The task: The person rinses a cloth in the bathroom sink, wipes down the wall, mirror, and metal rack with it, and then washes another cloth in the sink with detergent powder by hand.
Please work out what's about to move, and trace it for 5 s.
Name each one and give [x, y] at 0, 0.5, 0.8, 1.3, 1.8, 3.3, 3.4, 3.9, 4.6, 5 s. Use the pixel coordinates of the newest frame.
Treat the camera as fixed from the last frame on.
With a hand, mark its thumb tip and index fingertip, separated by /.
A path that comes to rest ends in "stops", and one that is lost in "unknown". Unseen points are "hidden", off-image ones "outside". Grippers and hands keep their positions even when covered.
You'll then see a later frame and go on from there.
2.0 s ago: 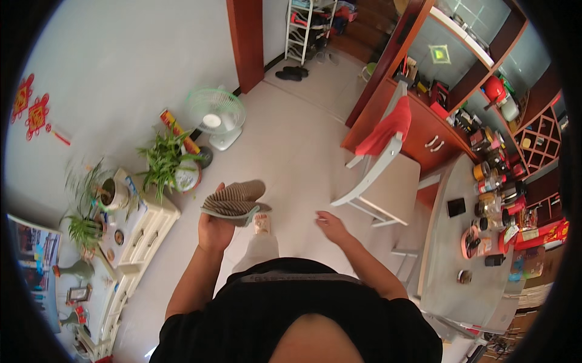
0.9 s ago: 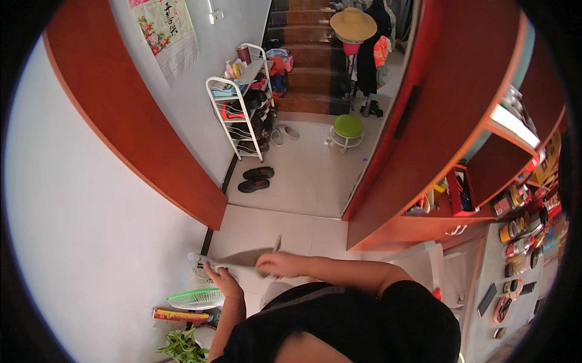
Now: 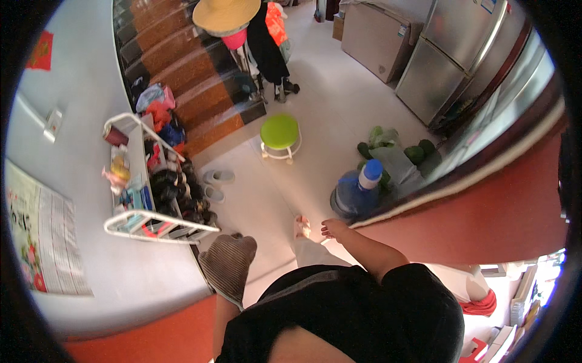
gray-brown striped cloth: [228, 264] [212, 172] [232, 114] [293, 58] [302, 35] outside outside outside outside outside
white towel cover: [382, 7] [382, 7] [382, 7] [382, 7] [382, 7] [392, 18] [392, 18] [399, 24] [399, 24] hidden
left hand: [232, 256]/[227, 244] [226, 158]/[224, 150] [241, 110]/[241, 104] [301, 59]/[302, 56] [309, 35]/[308, 33] outside outside outside outside outside
right hand: [322, 222]/[320, 224] [320, 172]/[320, 174] [344, 170]/[344, 172] [365, 163]/[366, 164] [359, 87]/[358, 90] outside outside outside [323, 9]/[325, 11] [324, 14]/[325, 15]

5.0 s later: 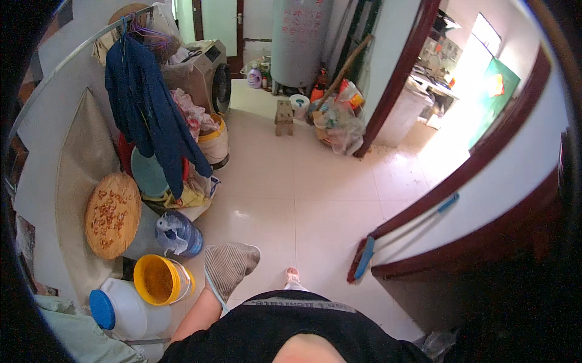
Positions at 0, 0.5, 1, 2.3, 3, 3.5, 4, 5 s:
gray-brown striped cloth: [228, 267] [217, 182] [238, 89] [212, 61] [219, 63] [225, 66] [210, 55] [173, 49]
left hand: [249, 261]/[245, 262] [230, 174]/[227, 173] [249, 86]/[245, 84] [217, 62]/[212, 63] [224, 61]/[220, 62] [231, 63]/[229, 65] [205, 55]/[205, 58] [175, 49]/[172, 53]
right hand: [345, 323]/[345, 323] [320, 191]/[321, 194] [325, 185]/[327, 187] [277, 85]/[277, 87] [250, 62]/[251, 65] [243, 58]/[245, 60] [213, 54]/[214, 56] [172, 45]/[172, 46]

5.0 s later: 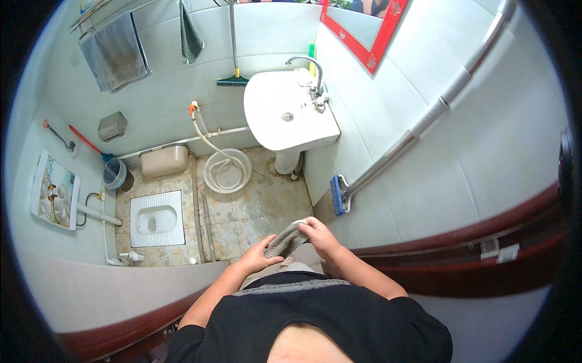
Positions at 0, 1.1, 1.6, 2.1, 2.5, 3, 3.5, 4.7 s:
gray-brown striped cloth: [286, 241] [260, 142] [315, 130] [300, 140] [266, 125] [280, 77] [258, 86] [277, 102]
left hand: [280, 255]/[276, 241] [274, 161]/[278, 151] [330, 145]/[335, 135] [294, 153]/[305, 151] [254, 133]/[261, 135] [279, 84]/[285, 79] [252, 97]/[259, 92] [270, 94]/[278, 95]
right hand: [299, 225]/[298, 227] [317, 168]/[314, 169] [327, 180]/[324, 180] [316, 166]/[313, 166] [304, 135]/[303, 136] [296, 144]/[294, 146] [293, 144]/[291, 146] [323, 121]/[323, 120]

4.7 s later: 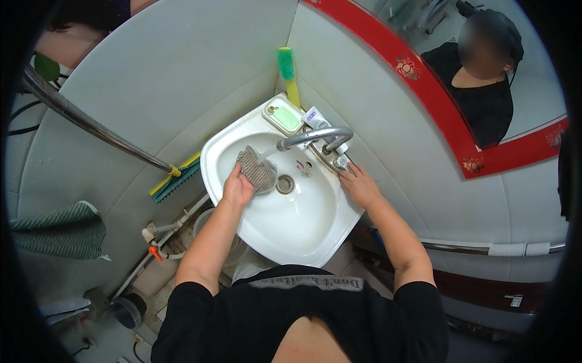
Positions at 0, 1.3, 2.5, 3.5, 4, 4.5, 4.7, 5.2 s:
gray-brown striped cloth: [257, 171] [239, 179] [255, 180] [244, 129] [267, 131] [291, 167] [309, 178] [272, 177]
left hand: [238, 162]/[250, 156] [215, 170]/[220, 166] [245, 160]/[250, 158] [238, 132]/[232, 122] [270, 147]/[272, 132] [309, 174]/[316, 168] [325, 195]/[333, 190] [265, 171]/[266, 161]
right hand: [345, 182]/[342, 178] [282, 187]/[282, 180] [264, 157]/[259, 159] [271, 174]/[276, 160] [294, 208]/[294, 200] [298, 218]/[296, 213] [300, 220]/[299, 217] [277, 184]/[275, 182]

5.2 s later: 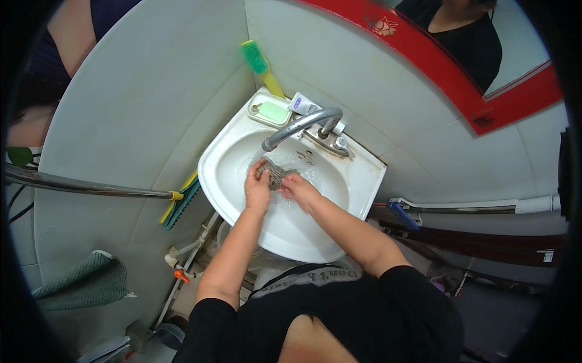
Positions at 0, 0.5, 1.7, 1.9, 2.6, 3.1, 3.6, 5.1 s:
gray-brown striped cloth: [276, 175] [251, 183] [236, 186] [260, 182] [282, 183] [257, 185] [268, 185] [296, 194]
left hand: [267, 170]/[265, 160] [229, 151]/[231, 142] [240, 167]/[253, 166] [245, 165]/[257, 165] [245, 178]/[238, 172] [250, 177]/[257, 174] [254, 182]/[265, 176] [304, 212]/[304, 210]
right hand: [282, 180]/[281, 179] [256, 164]/[257, 160] [229, 172]/[234, 169] [252, 154]/[259, 158] [312, 184]/[317, 173] [314, 163]/[318, 151] [332, 160]/[332, 159] [311, 214]/[298, 189]

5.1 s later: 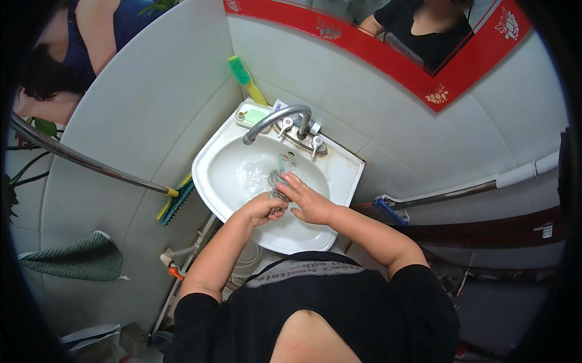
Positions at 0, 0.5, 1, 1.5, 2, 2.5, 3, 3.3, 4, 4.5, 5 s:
gray-brown striped cloth: [278, 188] [287, 206] [279, 190] [287, 201] [285, 199] [282, 177] [293, 181] [285, 154] [299, 112] [281, 113] hidden
left hand: [286, 205]/[287, 203] [283, 211]/[279, 204] [290, 201]/[294, 194] [295, 219]/[293, 214] [280, 195]/[279, 186] [255, 180]/[272, 183] [280, 186]/[277, 182] [249, 165]/[242, 157] [277, 128]/[267, 118] [298, 128]/[295, 123] [292, 137]/[290, 126]
right hand: [293, 208]/[278, 182] [283, 212]/[282, 199] [292, 201]/[285, 180] [294, 200]/[289, 191] [280, 205]/[278, 206] [318, 175]/[316, 168] [299, 185]/[299, 182] [312, 130]/[310, 129] [332, 131]/[336, 123] [328, 180]/[335, 164] unknown

